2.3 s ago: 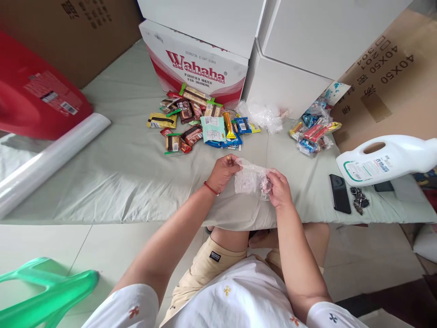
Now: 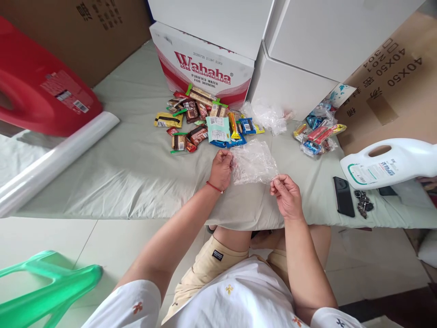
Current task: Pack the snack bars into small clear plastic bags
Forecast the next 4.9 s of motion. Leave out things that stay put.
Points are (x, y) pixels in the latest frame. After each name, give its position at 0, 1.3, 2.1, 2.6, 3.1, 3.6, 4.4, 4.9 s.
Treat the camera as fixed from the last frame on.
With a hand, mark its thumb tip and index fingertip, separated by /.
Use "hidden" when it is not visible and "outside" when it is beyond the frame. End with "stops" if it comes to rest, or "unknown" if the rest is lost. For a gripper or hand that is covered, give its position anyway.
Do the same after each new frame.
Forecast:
clear plastic wrap sheet: (253, 163) (253, 176) (258, 169) (256, 170) (253, 165) (250, 170) (252, 177) (260, 177)
left hand: (234, 151)/(229, 156) (254, 165)/(251, 169) (233, 148)/(232, 156) (229, 145)/(226, 153) (226, 143)/(224, 153) (228, 147)/(229, 155) (204, 169)/(201, 176) (256, 183)/(250, 185)
right hand: (275, 181)/(275, 181) (263, 183)/(263, 184) (287, 186)/(287, 185) (275, 192)/(284, 173) (276, 163)/(277, 169) (269, 176)/(268, 176) (281, 169)/(286, 174) (308, 171)/(298, 174)

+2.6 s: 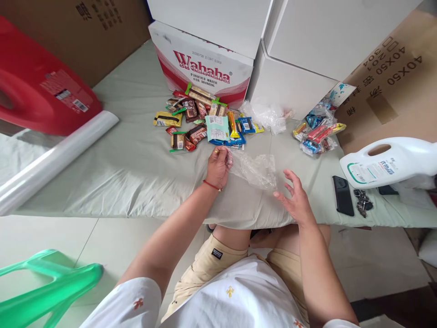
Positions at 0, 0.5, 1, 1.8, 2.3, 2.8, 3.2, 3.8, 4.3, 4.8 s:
clear plastic wrap sheet: (255, 169) (252, 164) (249, 169) (252, 177) (259, 176) (259, 183) (245, 184) (249, 192) (253, 195) (249, 192)
left hand: (228, 144)/(225, 152) (225, 142)/(223, 152) (227, 146)/(227, 154) (203, 168)/(200, 175) (255, 182)/(249, 184) (252, 186)/(245, 186) (215, 190)/(209, 188) (242, 176)/(242, 171) (239, 197)/(237, 178) (231, 199)/(229, 179)
right hand: (274, 190)/(283, 172) (275, 162)/(276, 168) (268, 175)/(267, 175) (280, 168)/(285, 173) (306, 170)/(297, 173) (272, 181)/(270, 184) (280, 184)/(279, 187) (271, 191)/(271, 194) (293, 181)/(284, 187) (278, 164)/(280, 163)

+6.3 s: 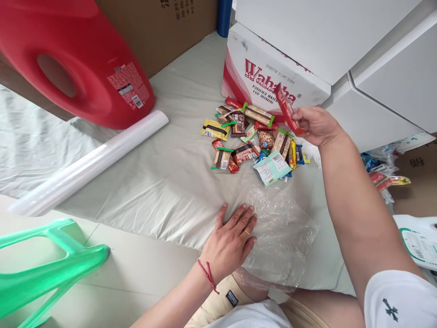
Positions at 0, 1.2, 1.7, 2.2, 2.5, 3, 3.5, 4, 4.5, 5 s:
bunch of red and yellow snack bars: (288, 111) (267, 120) (238, 107) (256, 106) (270, 105) (276, 213) (269, 223) (271, 225) (273, 223) (273, 220)
right hand: (286, 113)/(287, 120) (272, 128)/(276, 122) (245, 119)/(243, 108) unknown

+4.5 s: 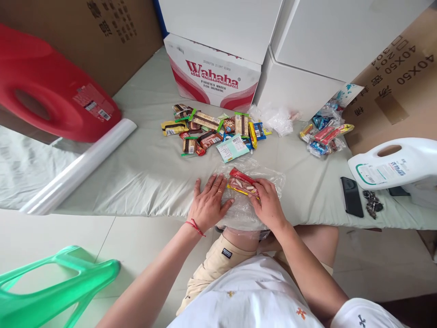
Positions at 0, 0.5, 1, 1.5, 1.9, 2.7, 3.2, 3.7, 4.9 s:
clear plastic wrap sheet: (247, 199) (247, 199) (247, 199) (247, 199) (247, 199) (249, 198) (247, 202) (236, 199) (228, 198)
right hand: (251, 195)/(250, 182) (251, 193)/(254, 182) (254, 190)/(254, 186) (248, 187)/(250, 183) (244, 195)/(243, 188) (247, 166)/(250, 167) (240, 189)/(229, 189) (238, 193)/(228, 191) (241, 195)/(230, 194)

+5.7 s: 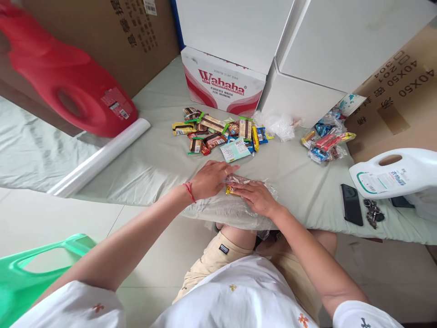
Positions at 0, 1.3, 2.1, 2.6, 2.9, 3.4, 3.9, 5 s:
clear plastic wrap sheet: (231, 200) (227, 197) (230, 199) (242, 202) (247, 202) (247, 200) (244, 200) (236, 189)
bunch of red and yellow snack bars: (236, 185) (237, 185) (236, 184) (250, 190) (252, 189) (254, 189) (253, 189) (240, 188)
left hand: (225, 181)/(238, 170) (205, 178)/(209, 177) (216, 180)/(226, 181) (249, 190)/(253, 186) (249, 192)/(253, 190) (249, 192)/(253, 189) (243, 188)/(251, 190) (230, 222)/(229, 179)
right hand: (242, 195)/(231, 192) (242, 194)/(231, 193) (243, 194)/(231, 193) (259, 196)/(251, 196) (266, 186)/(262, 176) (275, 218)/(269, 215) (253, 223)/(248, 222) (254, 180)/(251, 181)

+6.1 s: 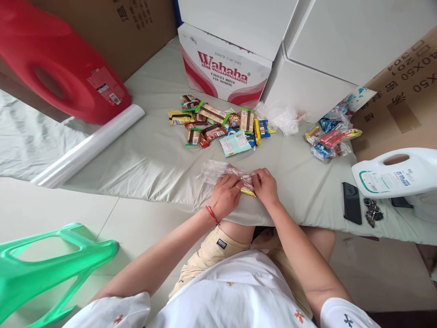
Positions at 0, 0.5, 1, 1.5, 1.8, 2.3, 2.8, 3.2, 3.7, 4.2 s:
clear plastic wrap sheet: (234, 180) (240, 182) (243, 183) (244, 184) (246, 185) (238, 183) stops
bunch of red and yellow snack bars: (243, 181) (249, 185) (250, 186) (250, 187) (249, 187) (249, 185) (246, 183) (248, 183) (249, 185) (243, 185)
left hand: (242, 190)/(247, 189) (245, 180)/(244, 172) (246, 181)/(244, 172) (245, 182)/(245, 173) (245, 182)/(245, 173) (246, 182)/(245, 174) (241, 184)/(247, 172) (246, 185)/(247, 177) (245, 183)/(247, 177) (243, 182)/(244, 172)
right hand: (254, 172)/(252, 179) (266, 174)/(264, 176) (268, 184)/(272, 185) (267, 189)/(272, 192) (268, 180)/(271, 184) (256, 175)/(258, 181) (241, 188)/(239, 176) (244, 203)/(238, 189) (262, 193)/(253, 187) (245, 191)/(242, 174)

